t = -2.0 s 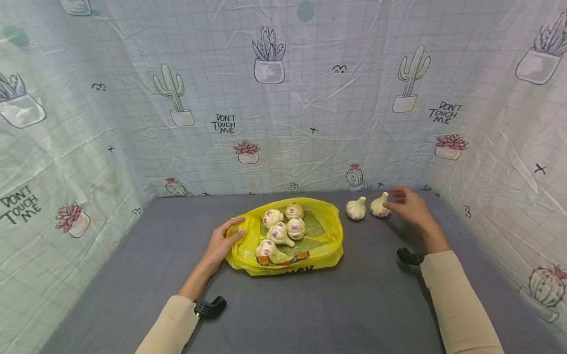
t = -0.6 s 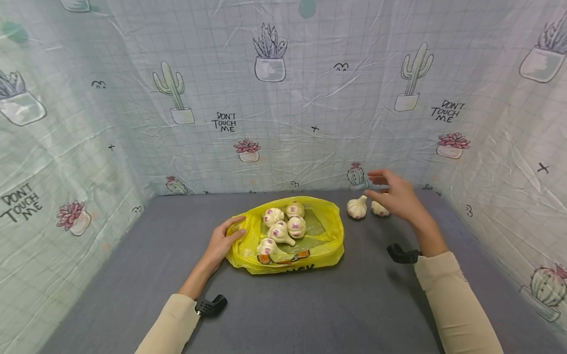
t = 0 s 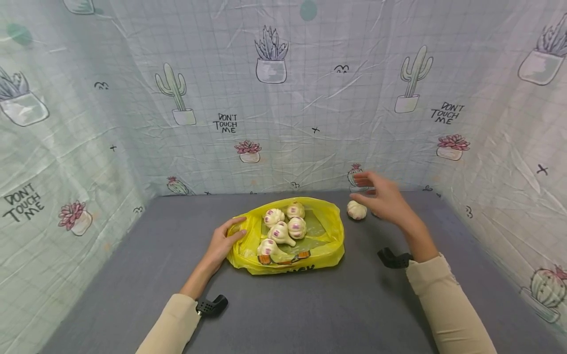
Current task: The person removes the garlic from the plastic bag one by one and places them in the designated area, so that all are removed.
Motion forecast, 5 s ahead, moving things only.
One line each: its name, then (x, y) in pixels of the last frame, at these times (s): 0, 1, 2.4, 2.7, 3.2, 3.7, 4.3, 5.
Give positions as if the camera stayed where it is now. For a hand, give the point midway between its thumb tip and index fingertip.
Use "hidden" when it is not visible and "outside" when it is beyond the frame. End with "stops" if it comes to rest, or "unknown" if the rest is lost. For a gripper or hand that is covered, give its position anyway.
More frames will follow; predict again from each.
white garlic bulb: (297, 228) (297, 228) (297, 228) (298, 231) (300, 231) (301, 231) (299, 223) (300, 216)
right hand: (351, 187) (309, 194) (284, 224) (284, 227) (290, 230) (292, 231) (294, 226) (294, 217)

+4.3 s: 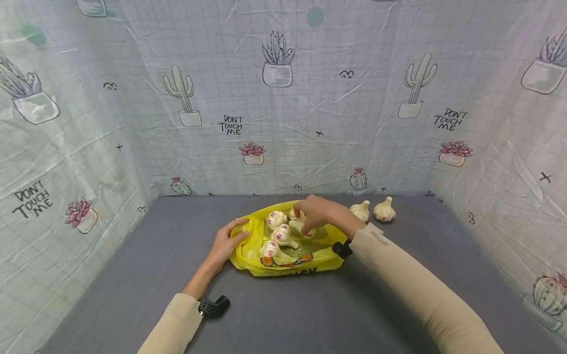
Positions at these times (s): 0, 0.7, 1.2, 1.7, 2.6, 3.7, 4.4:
white garlic bulb: (302, 225) (303, 218) (308, 216) (316, 214) (326, 215) (332, 211) (337, 208)
right hand: (297, 228) (298, 218) (302, 215) (309, 213) (320, 215) (326, 209) (331, 207)

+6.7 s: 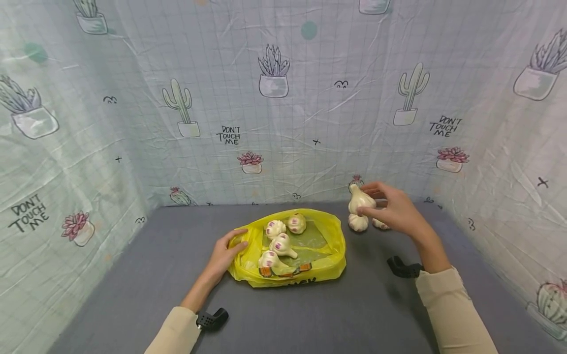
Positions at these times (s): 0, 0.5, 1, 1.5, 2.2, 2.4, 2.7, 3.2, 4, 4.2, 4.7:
white garlic bulb: (361, 203) (367, 200) (373, 199) (381, 197) (397, 192) (400, 191) (403, 191) (408, 191) (411, 198) (412, 200) (414, 208)
right hand: (358, 200) (363, 197) (369, 196) (379, 193) (395, 190) (399, 189) (403, 188) (408, 188) (411, 195) (410, 198) (412, 205)

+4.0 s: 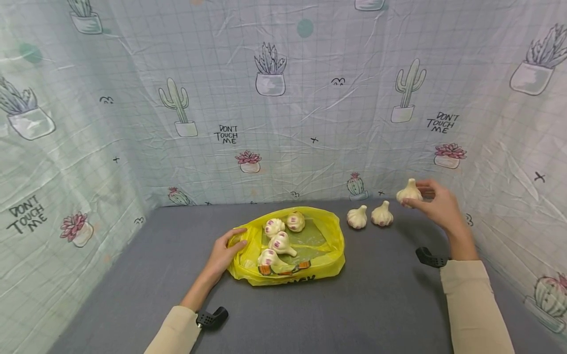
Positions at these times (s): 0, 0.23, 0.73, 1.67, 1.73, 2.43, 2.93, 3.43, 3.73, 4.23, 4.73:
white garlic bulb: (409, 195) (410, 197) (412, 205) (410, 212) stops
right hand: (408, 191) (408, 195) (411, 202) (410, 209) (410, 209) (409, 212) (411, 211) (412, 212) (412, 212) (413, 208) (412, 202)

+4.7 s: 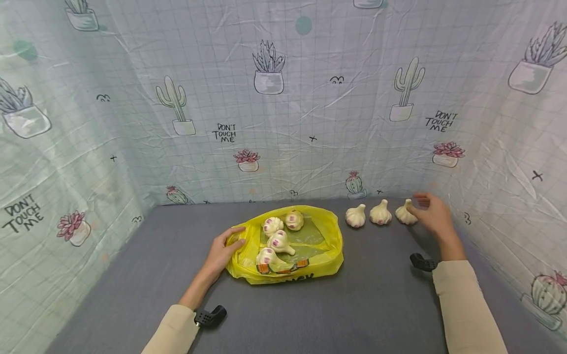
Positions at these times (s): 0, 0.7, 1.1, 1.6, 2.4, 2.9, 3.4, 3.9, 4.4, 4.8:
right hand: (411, 201) (404, 192) (400, 188) (392, 183) (379, 180) (370, 182) (367, 183) (358, 187) (344, 193) (335, 198)

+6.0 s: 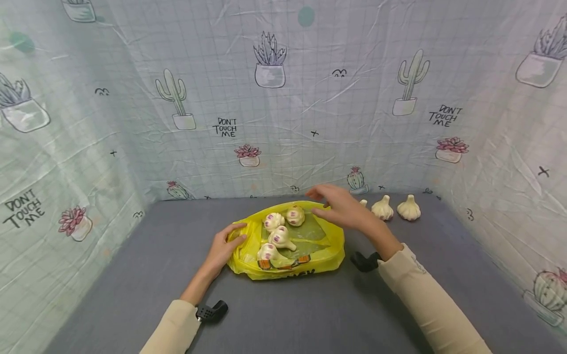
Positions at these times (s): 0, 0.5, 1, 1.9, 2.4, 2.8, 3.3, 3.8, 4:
white garlic bulb: (295, 216) (295, 216) (295, 216) (293, 219) (294, 220) (299, 225) (300, 227) (302, 231) (304, 234)
right hand: (307, 204) (298, 208) (291, 217) (282, 215) (282, 217) (287, 219) (287, 222) (292, 228) (289, 232)

